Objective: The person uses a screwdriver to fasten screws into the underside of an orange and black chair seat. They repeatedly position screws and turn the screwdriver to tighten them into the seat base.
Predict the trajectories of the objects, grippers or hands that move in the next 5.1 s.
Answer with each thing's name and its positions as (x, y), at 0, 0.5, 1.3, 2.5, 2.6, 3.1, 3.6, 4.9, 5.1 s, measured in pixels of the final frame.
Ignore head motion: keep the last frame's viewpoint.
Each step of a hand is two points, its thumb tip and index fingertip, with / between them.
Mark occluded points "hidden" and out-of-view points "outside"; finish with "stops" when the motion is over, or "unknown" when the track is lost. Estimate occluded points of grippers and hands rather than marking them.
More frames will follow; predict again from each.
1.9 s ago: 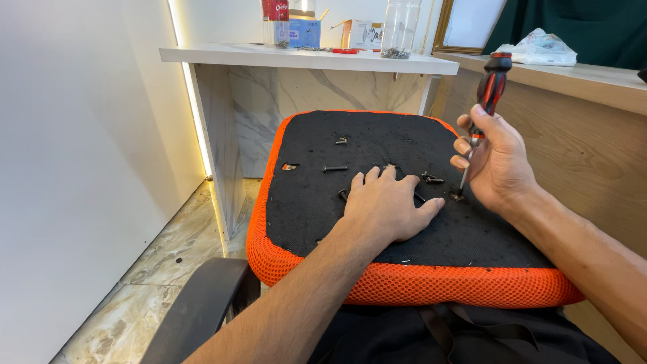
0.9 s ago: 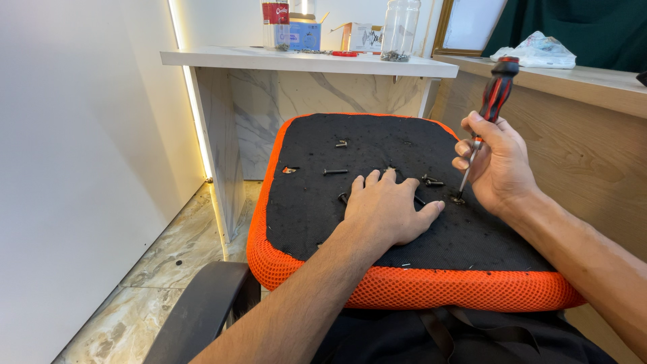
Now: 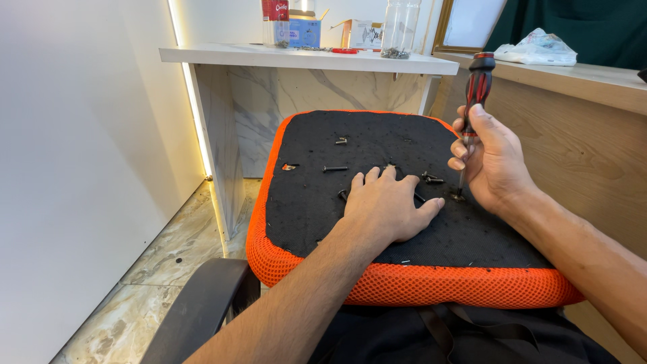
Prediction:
red and black screwdriver: (473, 113) (479, 114) (493, 137) (534, 160) (532, 159) (527, 154) (524, 159) (520, 159) (518, 157)
silver screw: hidden hidden (373, 194) (373, 194) (373, 194) (373, 194) (377, 195) (349, 187) (354, 187)
left hand: (438, 206)/(412, 184) (437, 205)/(412, 184) (532, 257)/(482, 204) (446, 219)/(414, 171) (429, 213)/(397, 168) (393, 204)/(362, 176) (376, 198)/(368, 186) (354, 182)/(355, 177) (360, 179)/(359, 175)
right hand: (480, 106)/(463, 113) (495, 103)/(464, 113) (496, 126)/(479, 135) (544, 152)/(521, 158) (541, 148)/(521, 157) (529, 142)/(511, 154) stops

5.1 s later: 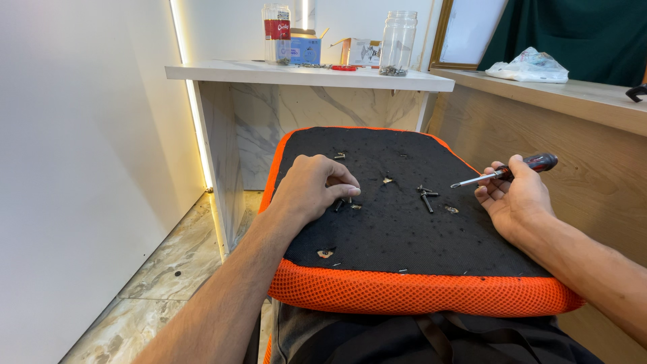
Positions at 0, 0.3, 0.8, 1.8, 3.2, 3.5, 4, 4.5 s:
red and black screwdriver: (511, 170) (510, 170) (508, 170) (453, 133) (404, 137) (401, 140) (403, 136) (402, 135)
left hand: (356, 191)/(355, 187) (362, 192)/(360, 187) (363, 202)/(362, 192) (352, 212)/(355, 202) (350, 210)/(353, 197) (352, 210)/(354, 196) (352, 210)/(355, 199) (352, 210)/(357, 201)
right hand: (518, 157)/(500, 168) (517, 157)/(497, 168) (515, 156)/(495, 167) (452, 127)/(432, 130) (395, 133)/(384, 133) stops

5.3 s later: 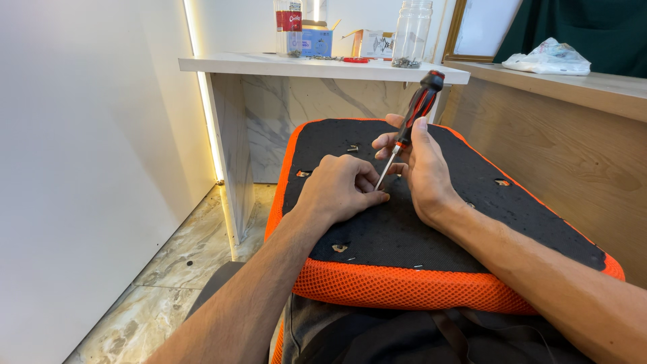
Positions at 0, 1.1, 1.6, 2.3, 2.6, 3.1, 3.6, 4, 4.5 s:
red and black screwdriver: (410, 123) (416, 135) (418, 132) (425, 129) (422, 126) (391, 121) (401, 127) stops
left hand: (383, 199)/(376, 190) (384, 204)/(378, 189) (378, 205)/(382, 189) (369, 193)/(382, 189) (358, 182)/(380, 184) (381, 202)/(380, 189) stops
right hand: (423, 120)/(390, 122) (444, 115)/(404, 120) (419, 122)/(406, 121) (415, 124)/(411, 118) (425, 121)/(399, 118) (382, 114)/(372, 122) (412, 108)/(390, 122) (423, 109)/(393, 119) (426, 109)/(389, 123)

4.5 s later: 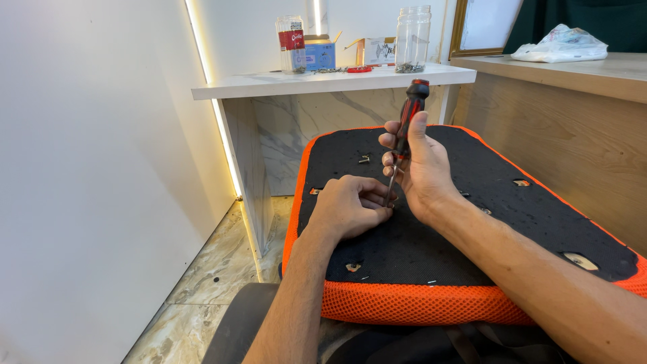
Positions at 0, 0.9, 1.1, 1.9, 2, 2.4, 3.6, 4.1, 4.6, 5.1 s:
left hand: (388, 212)/(390, 196) (365, 194)/(352, 183) stops
right hand: (425, 114)/(391, 129) (419, 121)/(394, 131) (403, 119)/(394, 133) (403, 124)/(393, 133) (411, 120)/(392, 136) (396, 126)/(389, 137) (418, 125)/(390, 127) (418, 120)/(387, 124) (404, 121)/(383, 126) (400, 129)/(395, 138)

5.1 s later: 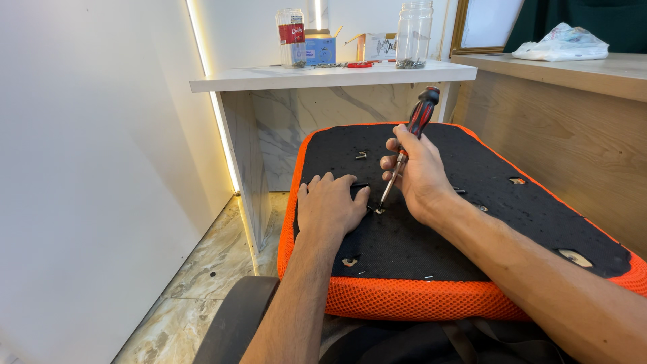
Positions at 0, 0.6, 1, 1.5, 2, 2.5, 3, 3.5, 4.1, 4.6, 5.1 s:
red and black screwdriver: (409, 139) (410, 133) (388, 128) (396, 128) (403, 129) (399, 128) (404, 129) (396, 126) (418, 134) (420, 136) (400, 128)
right hand: (401, 126)/(396, 135) (400, 123)/(391, 134) (387, 128)/(381, 135) (391, 122)/(380, 132) (401, 123)/(391, 131) (397, 119)/(387, 126) (389, 125)/(386, 129) (393, 122)/(391, 124) (406, 116)/(398, 129) (400, 124)/(405, 125) (399, 119)/(394, 123)

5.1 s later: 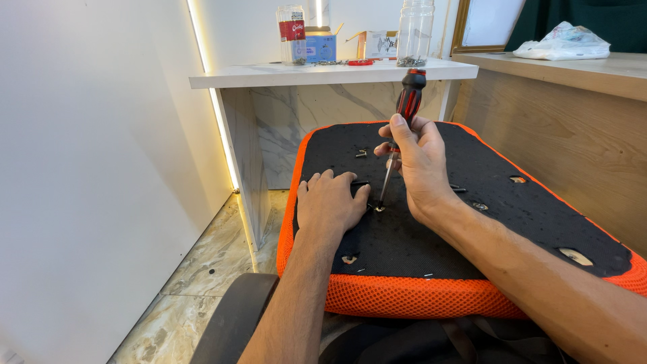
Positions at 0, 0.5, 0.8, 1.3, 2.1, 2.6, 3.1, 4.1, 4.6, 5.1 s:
right hand: (400, 117)/(395, 121) (403, 116)/(391, 123) (420, 117)/(391, 120) (413, 117)/(385, 120) (406, 118)/(399, 128) (394, 118)/(385, 131) (404, 116)/(386, 125) (418, 120)/(390, 123) (422, 120)/(391, 127) (417, 118)/(390, 122)

